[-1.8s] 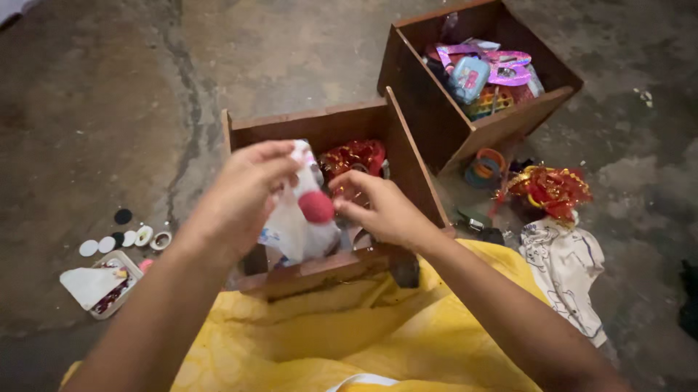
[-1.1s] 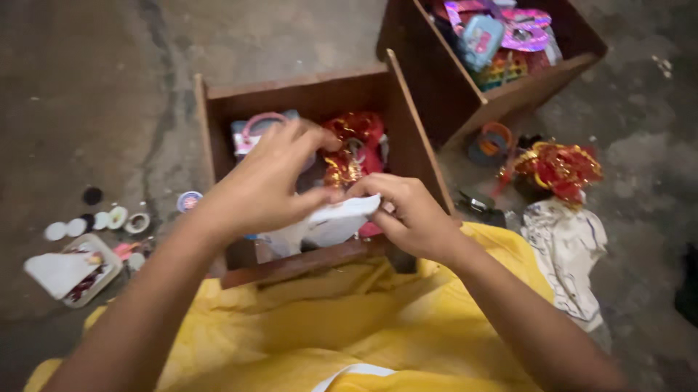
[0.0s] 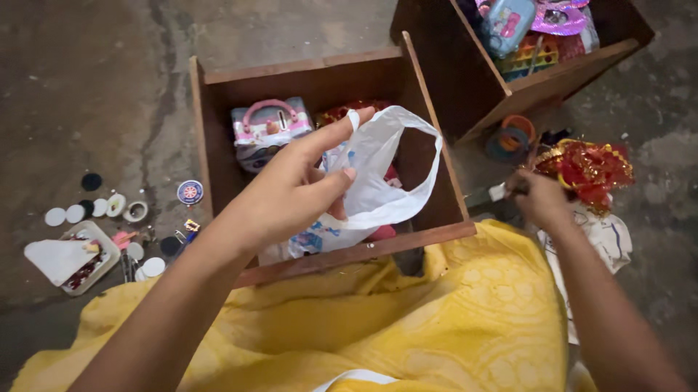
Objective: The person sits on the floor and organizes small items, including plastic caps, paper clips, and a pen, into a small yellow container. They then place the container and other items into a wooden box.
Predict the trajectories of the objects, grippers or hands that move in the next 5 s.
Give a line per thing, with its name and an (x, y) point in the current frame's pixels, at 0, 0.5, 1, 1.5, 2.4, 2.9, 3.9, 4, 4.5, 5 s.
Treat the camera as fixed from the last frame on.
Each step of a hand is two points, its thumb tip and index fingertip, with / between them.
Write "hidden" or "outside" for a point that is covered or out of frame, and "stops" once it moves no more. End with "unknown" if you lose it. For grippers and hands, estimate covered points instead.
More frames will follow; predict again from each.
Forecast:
white plastic bag: (371, 185) (367, 187) (284, 185) (308, 162) (331, 150) (340, 169) (338, 228) (314, 226) (257, 131) (257, 131)
dark green strap with buckle: (489, 195) (669, 15) (396, 76) (369, 148) stops
rainbow slinky: (510, 138) (510, 138) (510, 138) (522, 123) (546, 95) hidden hidden hidden hidden hidden
left hand: (351, 178)/(370, 114) (342, 191)/(359, 121) (268, 165)/(275, 106) (285, 160)/(293, 101) (303, 162)/(315, 97) (284, 189)/(285, 122) (262, 167)/(232, 119) (260, 166)/(221, 120) (256, 173)/(225, 126) (238, 173)/(206, 113)
right hand: (516, 199)/(507, 187) (636, 73)/(655, 63) (410, 117)/(426, 101) (499, 94)/(502, 91) (582, 81)/(558, 74) (327, 163)/(322, 154) (303, 226)/(294, 211) (290, 218)/(265, 189) (297, 218)/(288, 177) (307, 271)/(289, 235)

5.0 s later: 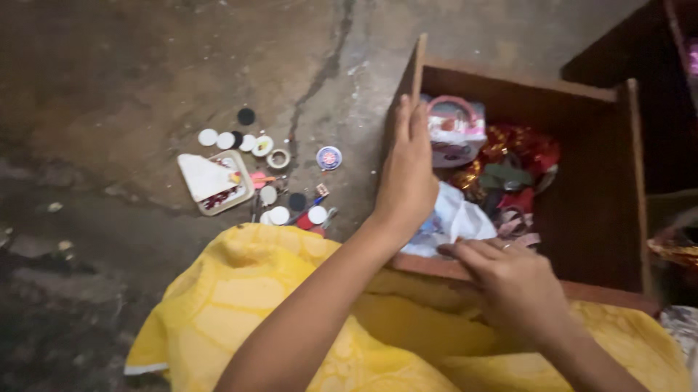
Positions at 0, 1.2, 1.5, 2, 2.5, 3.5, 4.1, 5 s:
wooden drawer with protruding sides: (518, 185) (479, 107) stops
bunch of metal pins and clips: hidden hidden hidden hidden (289, 99) (273, 105) stops
left hand: (416, 165)/(421, 98) (351, 154)/(335, 118) (327, 109)/(329, 102) (336, 112)/(337, 110) (301, 89)/(308, 86) (263, 80)/(272, 76) stops
right hand: (452, 287)/(445, 245) (332, 158)/(332, 150) (344, 140)/(349, 122) (340, 192)/(339, 180) (333, 174)/(324, 158) (283, 199)/(276, 186) (297, 195)/(294, 192) (276, 184)/(282, 178)

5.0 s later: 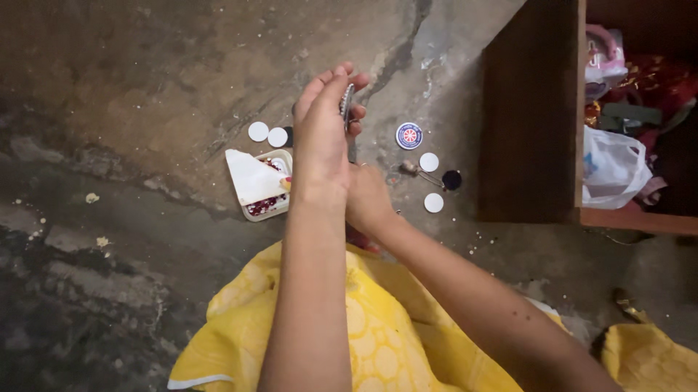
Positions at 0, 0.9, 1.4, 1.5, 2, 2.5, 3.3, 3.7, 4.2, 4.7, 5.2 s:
blue pen: hidden hidden (388, 218) (388, 218) (388, 218) (396, 206) (408, 188) (415, 192) stops
blue patterned round disc: (409, 135) (409, 135) (409, 135) (409, 135) (409, 135) (409, 135) hidden hidden hidden (410, 136) (418, 161)
bunch of metal pins and clips: (347, 103) (357, 102) (392, 129) (386, 137) (390, 139) (393, 137) (396, 139) (402, 144) (400, 145) (387, 144) (402, 121)
left hand: (340, 74)/(351, 67) (350, 81)/(358, 75) (375, 93)/(394, 101) (367, 99)/(384, 103) (375, 108)/(388, 111) (379, 115)/(392, 118) (383, 115)/(398, 110) (396, 116)/(403, 110) (387, 124)/(404, 123) (379, 124)/(382, 117) (391, 92)/(408, 90)
right hand: (330, 190)/(336, 183) (343, 195)/(347, 184) (414, 129)/(417, 122) (439, 136)/(440, 129) (428, 177)/(432, 172) (401, 209)/(402, 190) (407, 215)/(417, 204) (384, 225)/(393, 221) (426, 124)/(429, 114) (413, 144)/(424, 129) (428, 162)/(438, 148)

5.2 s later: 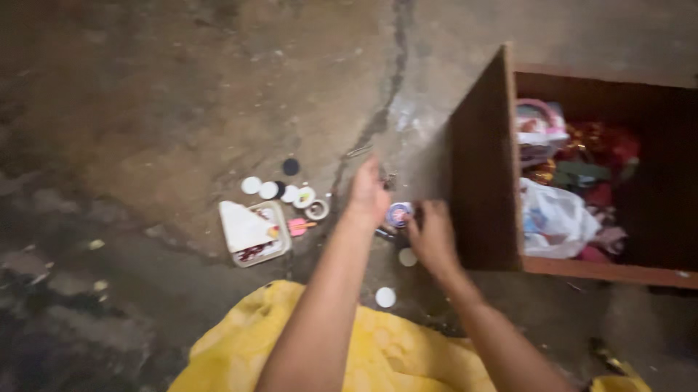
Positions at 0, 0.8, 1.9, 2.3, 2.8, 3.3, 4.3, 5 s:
wooden drawer with protruding sides: (589, 174) (589, 174) (589, 174) (589, 174) (589, 174) (589, 174) (635, 205) (576, 164)
red cloth with gold tinsel: hidden hidden outside outside outside outside outside (572, 146)
stack of white and black discs: (286, 193) (283, 206) (514, 356) (504, 308) outside outside hidden hidden
left hand: (375, 156)/(390, 154) (357, 142)/(364, 137) (468, 259)/(507, 328) (455, 252)/(509, 281) outside outside (651, 264)/(634, 242) (587, 209)/(571, 203)
right hand: (408, 216)/(417, 204) (297, 216)/(285, 205) (517, 370)/(523, 341) outside/(670, 370) outside outside outside (576, 201)/(572, 159)

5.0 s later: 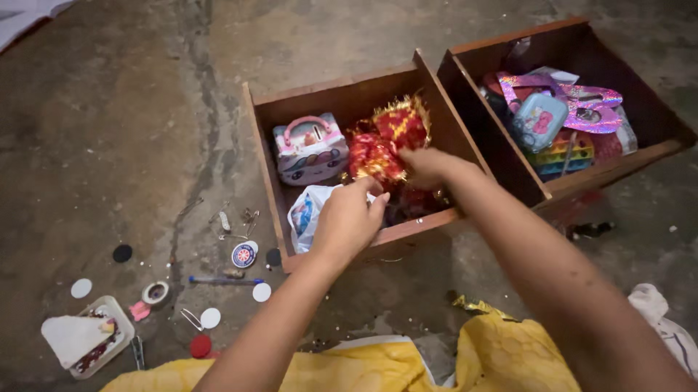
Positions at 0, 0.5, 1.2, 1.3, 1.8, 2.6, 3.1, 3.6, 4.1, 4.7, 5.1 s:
wooden drawer with protruding sides: (360, 163) (370, 172) (379, 202) stops
clear container with yellow rim: (569, 295) (569, 295) (587, 236) (571, 225) (352, 330) (377, 244) (383, 264) (386, 274) (383, 283) stops
stack of white and black discs: hidden hidden hidden hidden hidden (282, 232) (337, 262) (383, 287) stops
white plastic disc: (262, 292) (262, 292) (262, 292) (262, 292) (262, 292) (262, 292) (262, 292) (262, 292) (271, 297) (287, 265) (291, 265)
black plastic disc: (274, 257) (274, 257) (274, 257) (274, 257) (274, 257) (274, 257) (274, 257) (274, 257) (274, 257) (285, 257) (322, 263)
left hand: (383, 197)/(376, 195) (389, 198)/(380, 199) outside outside outside (317, 212)/(291, 200) (388, 248)/(397, 235) (310, 248)/(308, 233) (250, 266)/(248, 247) (273, 256)/(278, 243) (279, 272)/(275, 240)
right hand: (412, 184)/(398, 150) (550, 257)/(582, 243) (583, 265)/(579, 266) (575, 269)/(569, 268) (406, 368)/(393, 348) (393, 251)/(382, 240) (393, 293)/(386, 287) (366, 300)/(369, 284) (265, 306)/(267, 292) (291, 264)/(283, 245) (288, 268)/(292, 254)

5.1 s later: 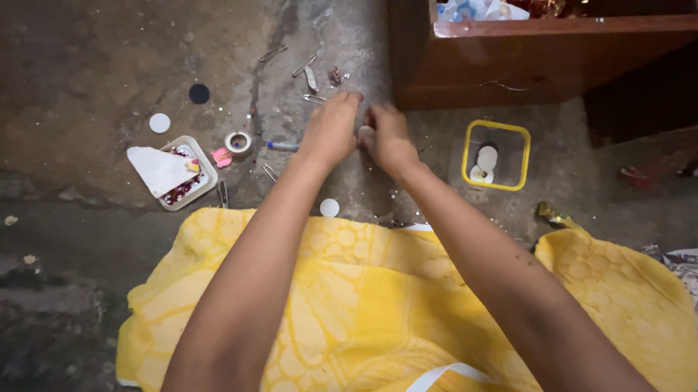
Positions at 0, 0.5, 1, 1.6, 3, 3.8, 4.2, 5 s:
red plastic disc: (281, 203) (281, 203) (281, 203) (281, 203) (281, 203) hidden hidden (234, 120)
white plastic disc: (159, 123) (159, 123) (159, 123) (159, 123) (159, 123) (166, 129) (163, 121) (217, 119)
white plastic disc: (366, 135) (499, 146) hidden hidden hidden hidden hidden hidden
black plastic disc: (417, 129) (489, 143) hidden hidden hidden hidden hidden hidden
white plastic disc: (329, 208) (329, 208) (331, 204) (389, 184) hidden hidden hidden hidden
left hand: (357, 138)/(359, 97) (349, 127)/(367, 104) (292, 155)/(289, 155) (299, 168)/(289, 157) (300, 117)/(308, 95) (189, 138)/(164, 127) (189, 126)/(174, 121) (235, 122)/(214, 103)
right hand: (364, 137)/(371, 122) (492, 145)/(495, 125) (334, 211)/(334, 192) (383, 187)/(394, 180) (465, 181)/(464, 169) (289, 209)/(289, 201) (295, 222)/(290, 215) (257, 129)/(258, 118)

